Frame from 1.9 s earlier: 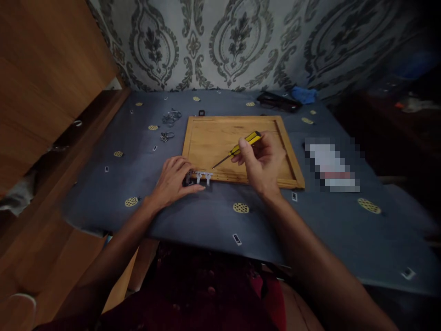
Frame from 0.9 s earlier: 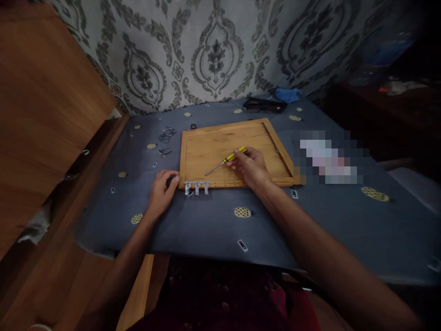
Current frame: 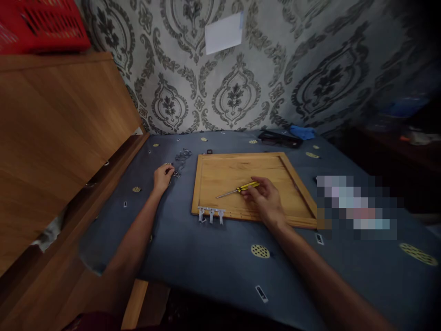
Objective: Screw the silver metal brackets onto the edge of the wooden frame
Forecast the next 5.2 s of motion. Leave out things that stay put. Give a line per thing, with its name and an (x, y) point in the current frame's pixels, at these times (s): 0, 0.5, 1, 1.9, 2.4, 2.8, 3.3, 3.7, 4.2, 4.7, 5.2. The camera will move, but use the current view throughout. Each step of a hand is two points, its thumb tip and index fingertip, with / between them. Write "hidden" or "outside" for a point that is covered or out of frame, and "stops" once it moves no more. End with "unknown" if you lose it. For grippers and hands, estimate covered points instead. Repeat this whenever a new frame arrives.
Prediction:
silver metal bracket: (174, 172) (171, 167) (170, 167) (210, 188) (234, 206) (237, 214) (237, 216) (231, 217) stops
left hand: (176, 166)/(173, 162) (170, 164)/(168, 161) (168, 162)/(168, 166) (206, 181)/(203, 186) (236, 197)/(229, 202) (238, 201)/(235, 205) (216, 196)/(217, 194) (229, 233)/(228, 210) (233, 233)/(230, 216) (234, 231)/(230, 217) (233, 229)/(230, 216)

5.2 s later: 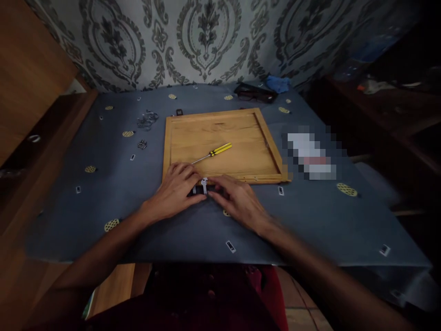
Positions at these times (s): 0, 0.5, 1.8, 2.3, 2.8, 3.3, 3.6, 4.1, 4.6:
right hand: (210, 192)/(204, 182) (208, 192)/(202, 180) (210, 189)/(203, 182) (210, 189)/(203, 182) (211, 191)/(202, 180) (219, 187)/(209, 183) (226, 190)/(208, 185) (226, 193)/(206, 187) (224, 192)/(208, 187)

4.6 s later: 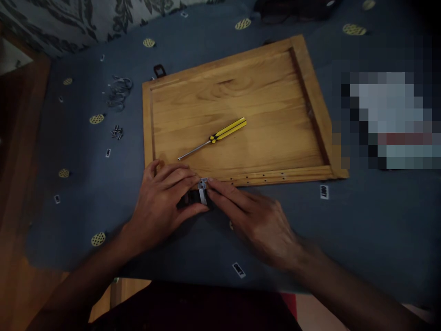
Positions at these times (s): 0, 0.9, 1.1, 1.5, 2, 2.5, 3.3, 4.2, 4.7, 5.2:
left hand: (209, 202)/(202, 182) (210, 203)/(202, 182) (210, 202)/(202, 182) (210, 202)/(201, 181) (204, 203)/(195, 170) (199, 204)/(189, 179) (202, 201)/(195, 183) (202, 201)/(198, 183) stops
right hand: (228, 202)/(205, 192) (232, 199)/(207, 191) (232, 199)/(205, 190) (227, 201)/(201, 191) (238, 202)/(202, 191) (232, 201)/(200, 192) (227, 203)/(202, 191) stops

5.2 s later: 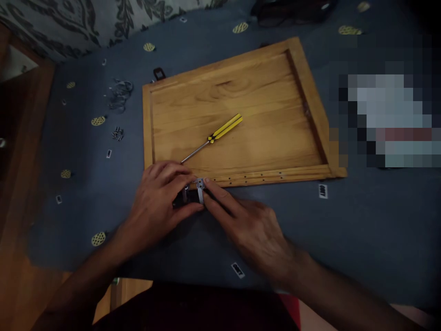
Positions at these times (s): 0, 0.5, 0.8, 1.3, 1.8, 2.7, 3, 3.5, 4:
silver metal bracket: (201, 190) (200, 191) (200, 190) (200, 190) (201, 189) (201, 184) (202, 181) (201, 183) (198, 181)
left hand: (203, 200)/(197, 181) (202, 199)/(197, 181) (201, 199)/(197, 182) (200, 198)/(197, 183) (194, 197)/(191, 179) (117, 140)/(114, 137) (120, 143)/(117, 139) (111, 146)/(117, 147) (171, 172)/(172, 172)

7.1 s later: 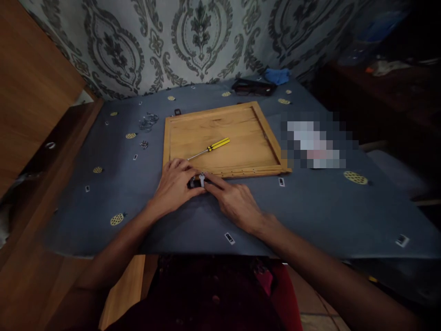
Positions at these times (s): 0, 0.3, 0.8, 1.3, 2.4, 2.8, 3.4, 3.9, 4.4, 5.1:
yellow and black screwdriver: (209, 149) (209, 149) (211, 149) (236, 135) (216, 151) (213, 154) (199, 152) (209, 152) (214, 151) (206, 154)
right hand: (220, 193)/(200, 185) (221, 182)/(203, 176) (224, 147)/(219, 141) (233, 116)/(243, 123) (220, 137)/(224, 141) (210, 146)/(213, 141) (183, 155)/(200, 146) (198, 148)/(216, 149) (203, 143)/(218, 147) (196, 153)/(203, 147)

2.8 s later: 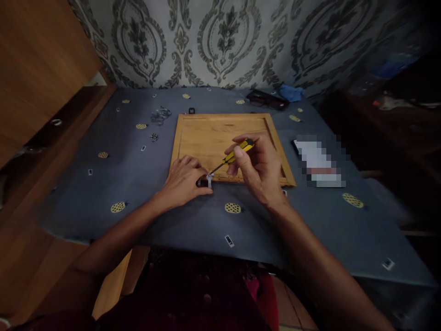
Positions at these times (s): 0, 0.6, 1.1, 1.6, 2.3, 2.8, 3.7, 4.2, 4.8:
yellow and black screwdriver: (232, 156) (219, 152) (229, 154) (233, 153) (226, 156) (223, 157) (216, 157) (226, 155) (225, 155)
right hand: (234, 148)/(234, 144) (206, 153)/(220, 146) (221, 148)/(235, 152) (225, 144)/(237, 151) (218, 152)/(223, 148) (213, 158)/(220, 155) (207, 161)/(220, 156) (218, 150)/(234, 153) (216, 151)/(234, 154)

